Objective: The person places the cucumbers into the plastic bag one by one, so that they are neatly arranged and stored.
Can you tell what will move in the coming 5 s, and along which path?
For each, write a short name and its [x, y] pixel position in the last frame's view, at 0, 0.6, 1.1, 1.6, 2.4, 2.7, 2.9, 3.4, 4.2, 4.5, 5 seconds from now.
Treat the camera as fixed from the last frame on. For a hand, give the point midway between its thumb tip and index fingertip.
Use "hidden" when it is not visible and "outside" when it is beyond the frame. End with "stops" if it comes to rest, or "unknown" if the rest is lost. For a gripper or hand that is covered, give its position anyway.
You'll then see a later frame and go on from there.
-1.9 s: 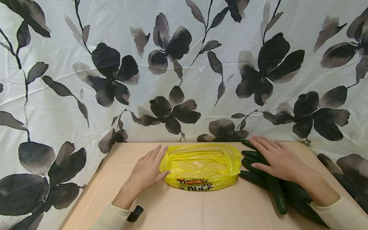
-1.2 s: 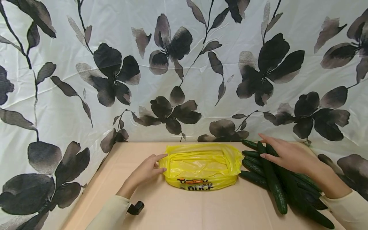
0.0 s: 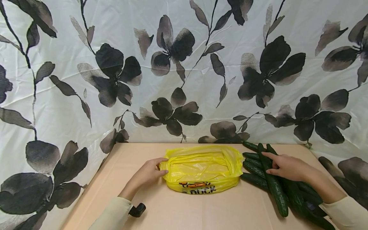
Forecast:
dark green cucumber: [272, 179] [272, 178] [272, 180] [270, 172] [265, 158] [261, 154] [258, 150] [245, 142] [222, 131] [213, 135] [209, 145]
right hand: [264, 165] [260, 168] [262, 166] [264, 161] [259, 152] [255, 148] [252, 146] [243, 140] [220, 133] [212, 137] [209, 147]

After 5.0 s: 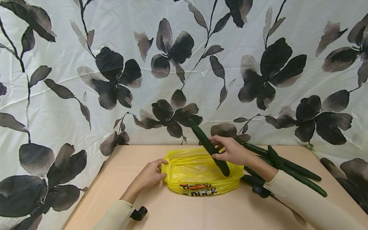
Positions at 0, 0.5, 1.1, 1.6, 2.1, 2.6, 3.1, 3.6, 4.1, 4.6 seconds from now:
dark green cucumber: [210, 147] [209, 157] [203, 169] [201, 174] [201, 178] [202, 181] [204, 182] [204, 181] stops
right hand: [209, 149] [209, 158] [203, 171] [201, 176] [201, 180] [203, 183] [208, 185] [207, 183] [215, 177] [226, 172]

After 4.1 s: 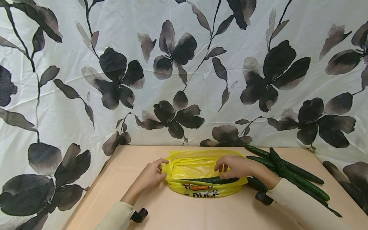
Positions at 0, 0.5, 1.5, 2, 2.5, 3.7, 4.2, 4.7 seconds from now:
dark green cucumber: [284, 171] [284, 171] [284, 171] [284, 171] [284, 171] [284, 171] [290, 183] [290, 184]
right hand: [217, 176] [228, 172] [251, 167] [263, 166] [272, 166] [281, 166] [278, 168] [277, 168]

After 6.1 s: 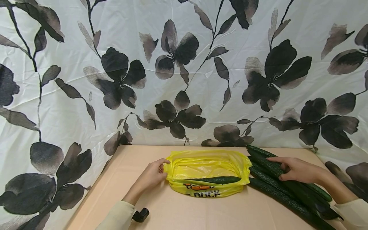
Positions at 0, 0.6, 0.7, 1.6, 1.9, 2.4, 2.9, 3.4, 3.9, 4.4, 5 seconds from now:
dark green cucumber: [285, 180] [280, 171] [278, 168] [262, 159] [252, 156] [241, 155] [228, 153] [213, 152] [206, 156] [206, 163] [207, 170]
right hand: [272, 168] [268, 161] [266, 160] [248, 152] [241, 152] [230, 151] [219, 150] [209, 151] [203, 156] [202, 164] [202, 172]

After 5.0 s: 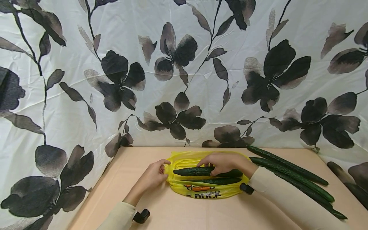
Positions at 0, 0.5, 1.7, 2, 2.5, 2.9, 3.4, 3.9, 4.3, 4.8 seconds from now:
right hand: [202, 173] [200, 176] [204, 175] [211, 167] [226, 154] [240, 146] [252, 148] [259, 150] [264, 153] [269, 155]

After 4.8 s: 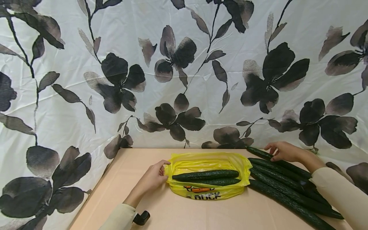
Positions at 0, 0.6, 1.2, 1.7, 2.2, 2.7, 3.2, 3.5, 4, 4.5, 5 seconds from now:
dark green cucumber: [287, 165] [287, 166] [289, 168] [288, 168] [288, 166] [288, 167] [289, 167] [288, 165] [283, 161] [274, 154] [263, 153]
right hand: [268, 156] [270, 158] [272, 160] [275, 161] [277, 161] [277, 161] [278, 160] [276, 160] [272, 156] [263, 151] [251, 150]

